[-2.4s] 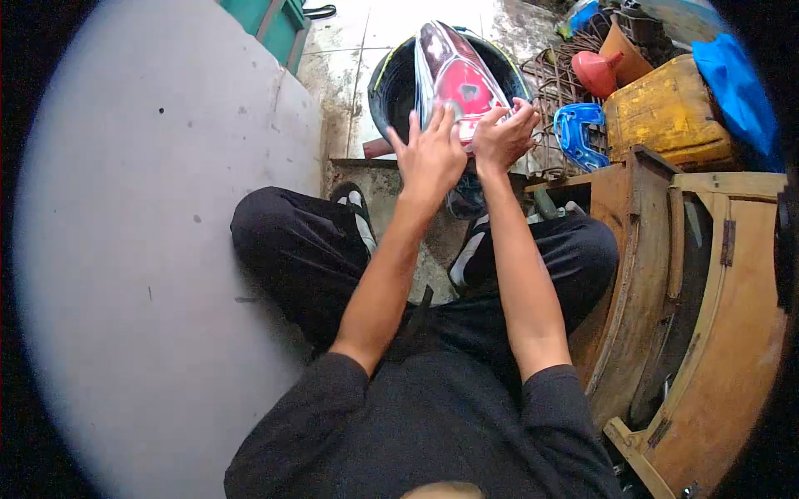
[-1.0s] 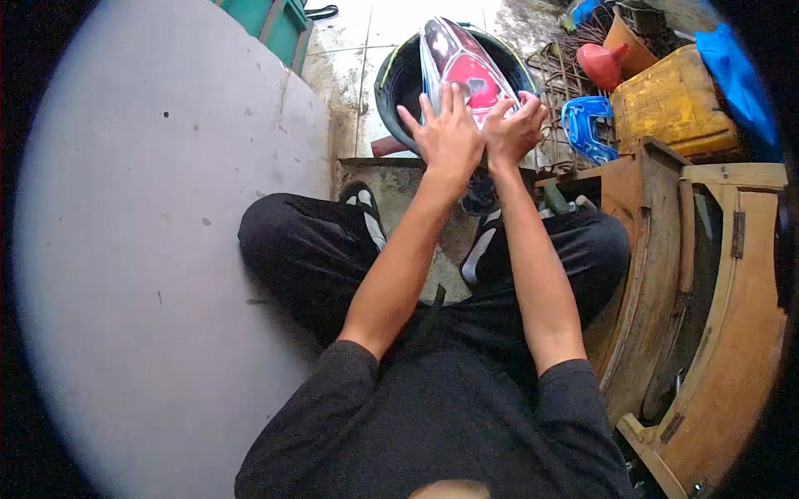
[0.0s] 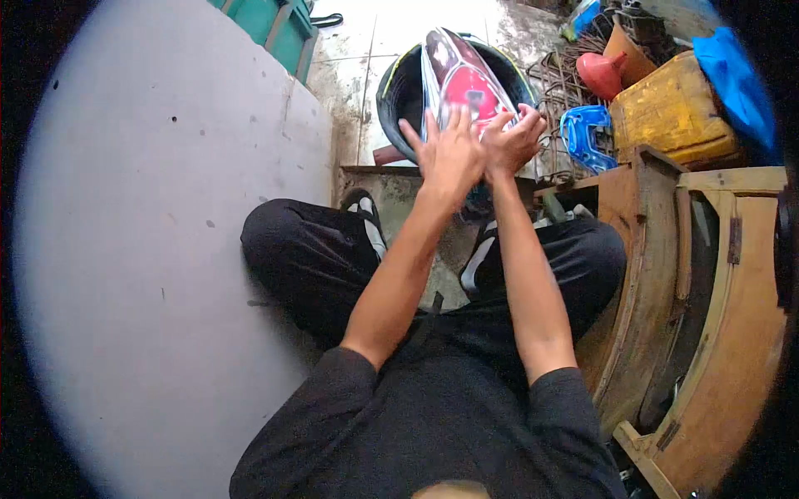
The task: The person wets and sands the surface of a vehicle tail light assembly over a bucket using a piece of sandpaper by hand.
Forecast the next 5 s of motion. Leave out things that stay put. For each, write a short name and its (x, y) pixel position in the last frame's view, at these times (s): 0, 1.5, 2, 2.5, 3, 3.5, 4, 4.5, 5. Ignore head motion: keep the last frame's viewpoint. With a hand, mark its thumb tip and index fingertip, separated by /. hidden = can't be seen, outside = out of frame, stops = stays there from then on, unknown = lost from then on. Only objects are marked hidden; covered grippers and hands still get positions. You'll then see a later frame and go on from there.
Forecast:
small piece of sandpaper: (457, 114) (453, 117) (453, 112) (453, 106) (454, 117) (452, 114) (449, 105) (438, 101) (452, 122)
left hand: (473, 131)/(462, 107) (464, 137)/(450, 111) (462, 120)/(445, 94) (467, 125)/(452, 100) (473, 140)/(457, 116) (467, 137)/(452, 109) (466, 129)/(450, 101) (464, 120)/(444, 90) (466, 147)/(454, 118)

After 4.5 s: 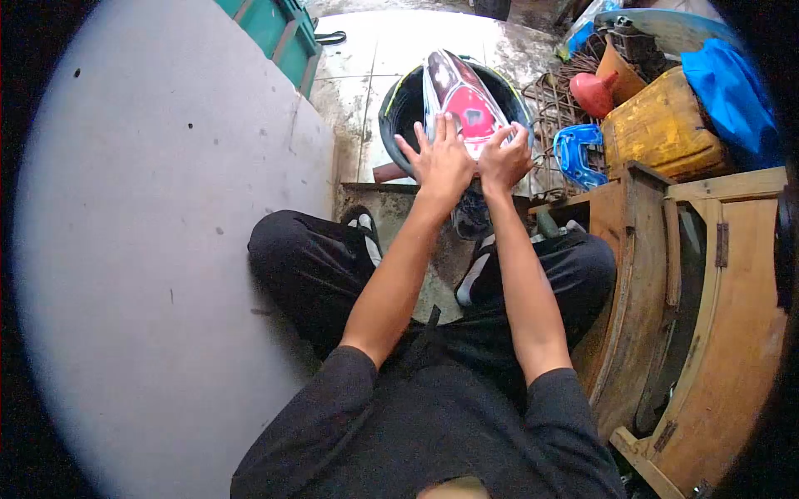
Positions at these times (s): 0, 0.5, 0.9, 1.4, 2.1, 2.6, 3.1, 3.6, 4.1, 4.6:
small piece of sandpaper: (438, 121) (451, 142) (451, 133) (453, 131) (438, 150) (444, 147) (449, 144) (449, 113) (443, 145) (444, 130)
left hand: (463, 140)/(445, 111) (464, 165)/(453, 138) (468, 153)/(458, 128) (465, 151)/(454, 125) (461, 161)/(448, 138) (468, 134)/(455, 107) (469, 165)/(456, 138) (466, 134)/(453, 109) (465, 161)/(450, 137) (465, 149)/(453, 124)

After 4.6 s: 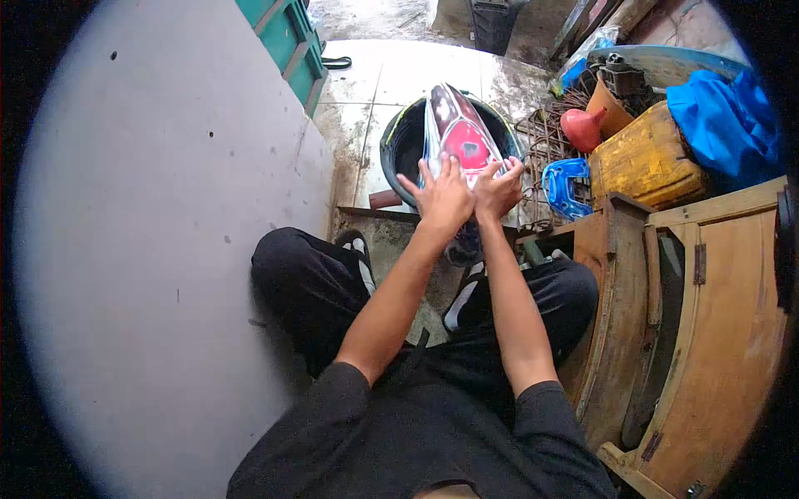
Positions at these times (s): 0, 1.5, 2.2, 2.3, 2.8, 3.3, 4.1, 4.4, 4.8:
small piece of sandpaper: (442, 162) (434, 162) (428, 175) (429, 174) (425, 145) (443, 157) (446, 146) (442, 167) (449, 184)
left hand: (461, 180)/(451, 157) (453, 190)/(440, 156) (447, 188)/(438, 168) (447, 191)/(439, 172) (446, 154)/(435, 139) (459, 174)/(449, 151) (462, 162)/(450, 140) (458, 186)/(448, 162) (461, 203)/(455, 180)

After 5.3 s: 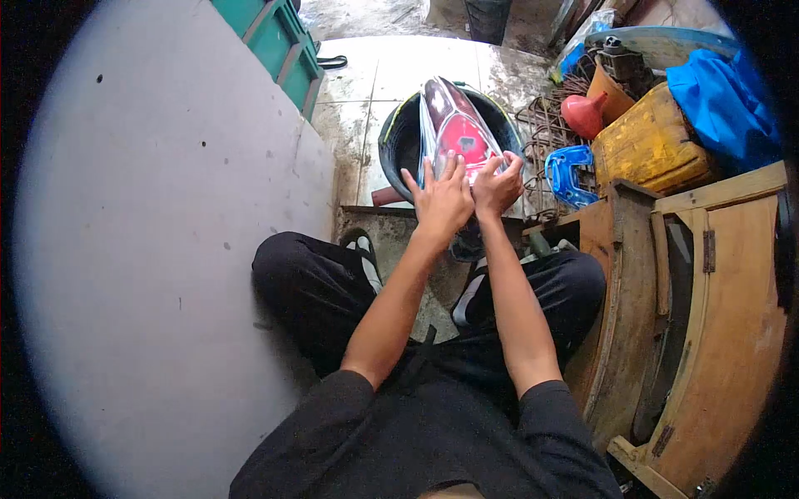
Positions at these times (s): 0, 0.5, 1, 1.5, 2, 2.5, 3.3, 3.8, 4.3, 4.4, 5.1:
small piece of sandpaper: (447, 162) (440, 174) (438, 205) (437, 186) (433, 151) (437, 153) (440, 158) (453, 161) (457, 145) (458, 144) (459, 134)
left hand: (464, 181)/(459, 157) (457, 191)/(448, 167) (448, 217)/(442, 194) (447, 196)/(440, 176) (452, 168)/(441, 146) (458, 167)/(447, 145) (457, 176)/(444, 150) (474, 182)/(463, 152) (477, 162)/(469, 134) (476, 136)/(467, 109) (473, 159)/(462, 126)

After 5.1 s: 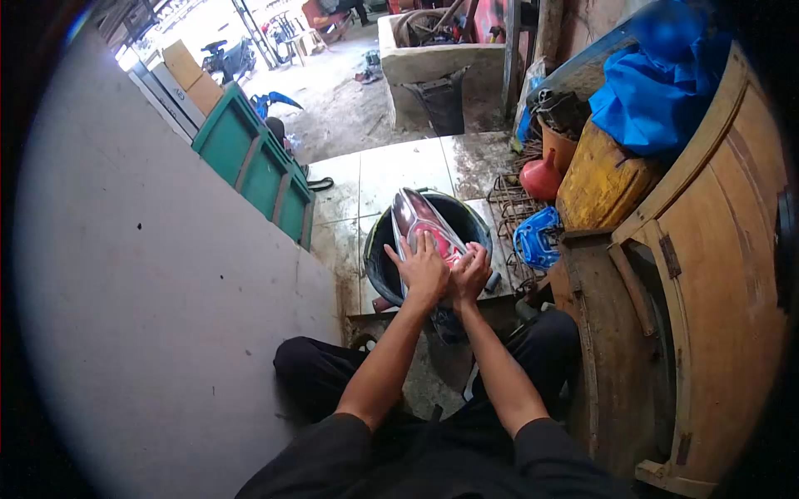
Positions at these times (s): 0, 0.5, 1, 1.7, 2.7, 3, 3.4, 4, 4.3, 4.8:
left hand: (438, 258)/(424, 232) (434, 242)/(421, 217) (436, 256)/(430, 230) (422, 240)/(418, 217) (426, 243)/(424, 222) (437, 254)/(434, 233) (443, 251)/(447, 233) (445, 248)/(443, 227) (432, 237)/(428, 219) (433, 264)/(441, 250)

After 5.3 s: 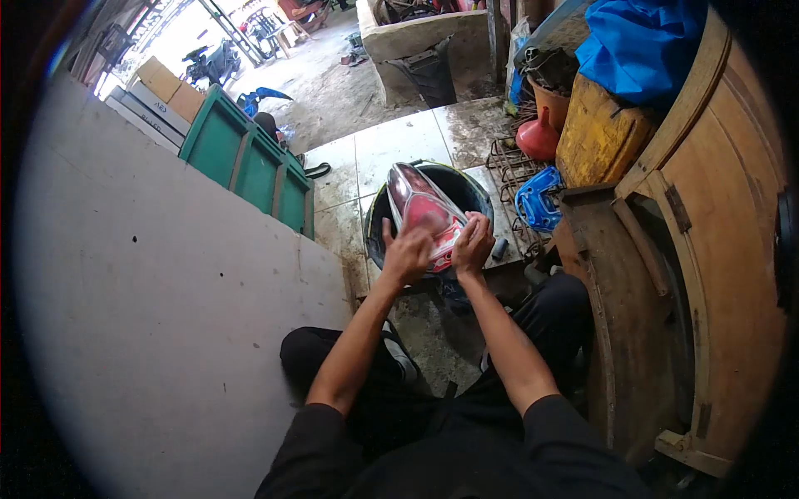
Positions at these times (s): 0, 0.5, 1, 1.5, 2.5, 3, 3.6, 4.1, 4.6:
small piece of sandpaper: hidden (404, 205) (412, 203) hidden hidden hidden (387, 205) hidden hidden
left hand: (435, 246)/(446, 227) (414, 220)/(415, 201) (424, 215)/(419, 199) (430, 221)/(428, 203) (432, 224)/(432, 202) (446, 227)/(447, 210) (372, 205)/(382, 195) (404, 222)/(415, 224) (415, 228)/(424, 234)

